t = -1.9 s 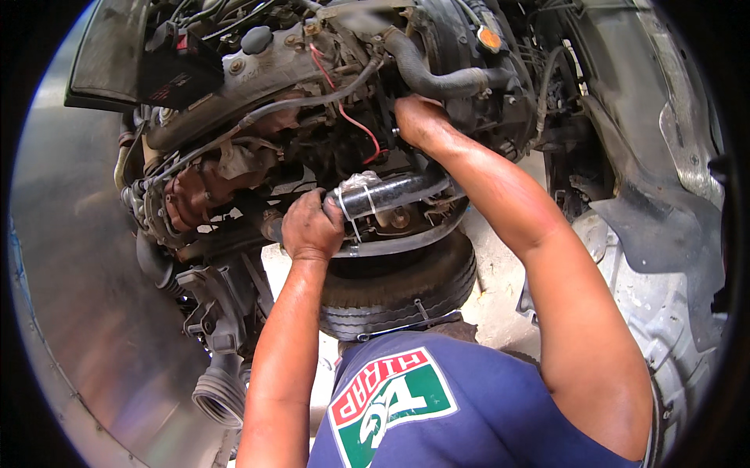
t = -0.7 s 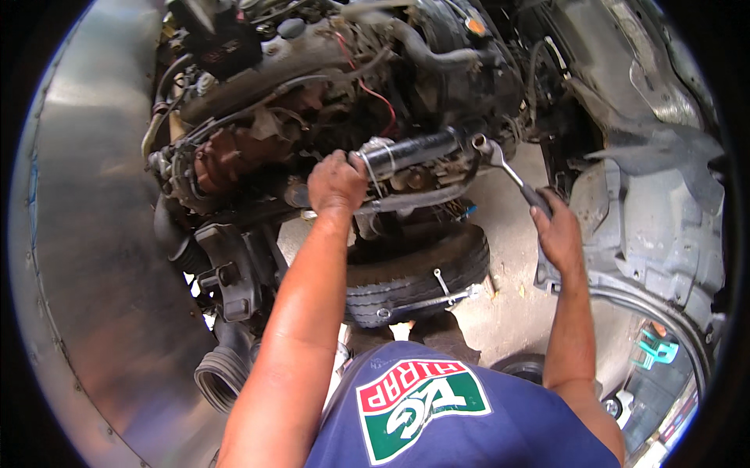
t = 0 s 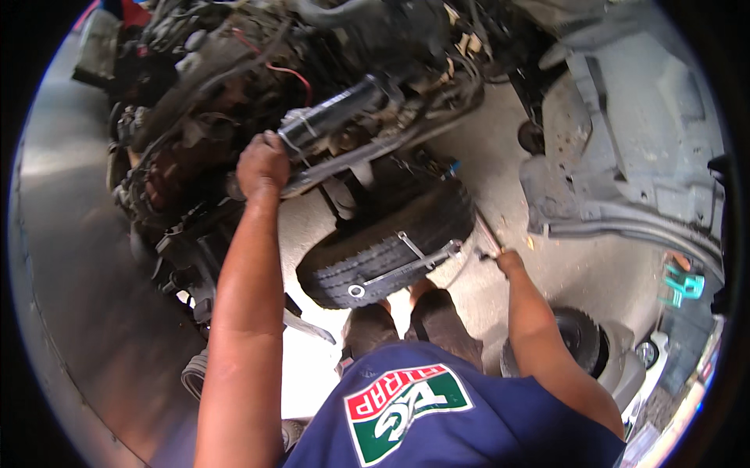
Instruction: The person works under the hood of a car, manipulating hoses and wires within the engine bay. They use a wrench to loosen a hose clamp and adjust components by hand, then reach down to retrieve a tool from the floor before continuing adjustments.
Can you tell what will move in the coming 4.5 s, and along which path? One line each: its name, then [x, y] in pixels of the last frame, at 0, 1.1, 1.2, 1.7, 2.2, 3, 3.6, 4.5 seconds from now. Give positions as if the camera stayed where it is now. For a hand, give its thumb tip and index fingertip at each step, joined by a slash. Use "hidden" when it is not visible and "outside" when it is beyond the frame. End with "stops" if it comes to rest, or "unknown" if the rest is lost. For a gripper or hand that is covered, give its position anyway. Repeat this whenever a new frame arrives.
ratchet wrench with black handle: [491, 257] [478, 246] [477, 247] [480, 246] [490, 248] [480, 245] [477, 244] [470, 165]
left hand: [269, 130]/[267, 142] [284, 124]/[284, 138] [283, 121]/[282, 139] [280, 121]/[274, 139] [279, 118]/[276, 138] [278, 119]/[276, 137] [274, 120]/[270, 140] [175, 177]/[169, 167]
right hand: [498, 258]/[500, 261] [489, 250]/[495, 257] [489, 251]/[494, 257] [489, 249]/[492, 254] [494, 250]/[503, 256] [489, 252]/[494, 252] [480, 249]/[486, 248] [483, 167]/[484, 169]

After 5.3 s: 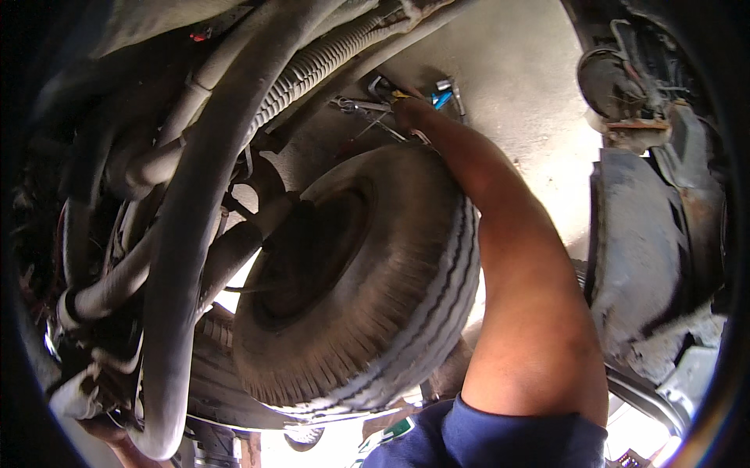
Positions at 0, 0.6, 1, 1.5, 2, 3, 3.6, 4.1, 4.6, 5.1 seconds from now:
silver combination wrench: hidden hidden [410, 101] [464, 113] hidden hidden hidden hidden hidden hidden
left hand: [71, 387]/[62, 368] [63, 381]/[55, 361] [63, 368]/[57, 346] [61, 329]/[76, 306] [61, 339]/[88, 320] [92, 213]/[86, 190] [109, 207]/[109, 184] [116, 214]/[115, 188] [120, 200]/[116, 174] [105, 223]/[104, 198]
right hand: [412, 129]/[409, 124] [391, 112]/[392, 112] [424, 110]/[423, 104] [479, 132]/[489, 130] unknown

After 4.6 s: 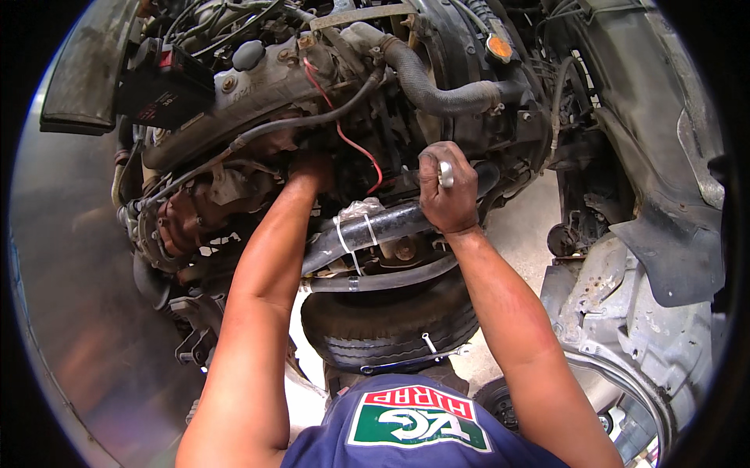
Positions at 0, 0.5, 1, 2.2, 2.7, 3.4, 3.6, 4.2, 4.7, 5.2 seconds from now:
long metal bolt: hidden hidden hidden hidden hidden hidden hidden [409, 142] [409, 128] [398, 129]
left hand: [325, 181]/[324, 164] [321, 184]/[321, 171] [304, 252]/[298, 241] [283, 241]/[280, 232] [290, 241]/[286, 233] [313, 242]/[302, 232] [315, 241]/[305, 233] [314, 242]/[304, 233] [310, 245]/[301, 235] [307, 250]/[299, 240]
right hand: [420, 156]/[424, 154] [424, 155]/[428, 154] [433, 155]/[434, 155] [492, 257]/[495, 248] [494, 279]/[503, 258] [311, 70]/[304, 49] [316, 63]/[312, 47] [429, 138]/[422, 133] [413, 121]/[413, 124] [390, 127]/[398, 131]

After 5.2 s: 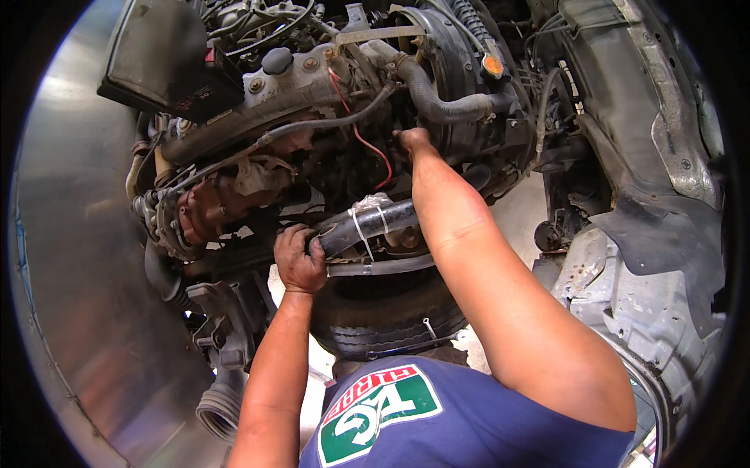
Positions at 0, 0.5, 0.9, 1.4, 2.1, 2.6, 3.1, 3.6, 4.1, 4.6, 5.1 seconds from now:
black portable work light with battery: [170, 64] [170, 64] [170, 64] [170, 64] [170, 64] [170, 64] [169, 54] [64, 96] [70, 146] [99, 137] [141, 76]
left hand: [320, 240]/[312, 231] [320, 241]/[312, 232] [319, 240]/[312, 233] [324, 244]/[315, 233] [323, 231]/[312, 213] [329, 233]/[319, 219] [234, 58]/[157, 66] [122, 69]/[73, 80] [115, 134]/[79, 133] [153, 144]/[139, 120] [197, 69]/[142, 81]
right hand: [390, 131]/[396, 136] [398, 139]/[396, 140] [386, 138]/[396, 142] [394, 140]/[401, 142] [396, 143]/[400, 139] [394, 146]/[399, 140] [406, 171]/[417, 162] [405, 170]/[417, 162] [268, 96]/[263, 79] [239, 81]/[244, 79] [445, 158]/[444, 149]

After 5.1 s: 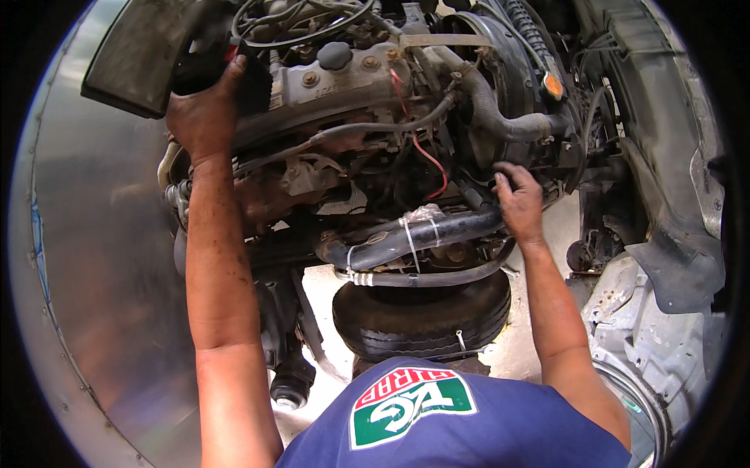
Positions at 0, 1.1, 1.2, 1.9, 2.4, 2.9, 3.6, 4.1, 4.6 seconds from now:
black portable work light with battery: [182, 58] [206, 56] [207, 56] [192, 81] stops
left hand: [246, 56]/[181, 64] [272, 62]/[201, 63] [273, 64]/[203, 63] [378, 211]/[368, 208] [374, 194]/[356, 180] [377, 189]/[363, 183] [381, 183]/[367, 182] stops
right hand: [498, 174]/[498, 165] [493, 178]/[492, 166] [493, 178]/[492, 167] [502, 176]/[498, 165] [503, 182]/[498, 170] [502, 181]/[496, 169] [458, 148]/[463, 155] stops

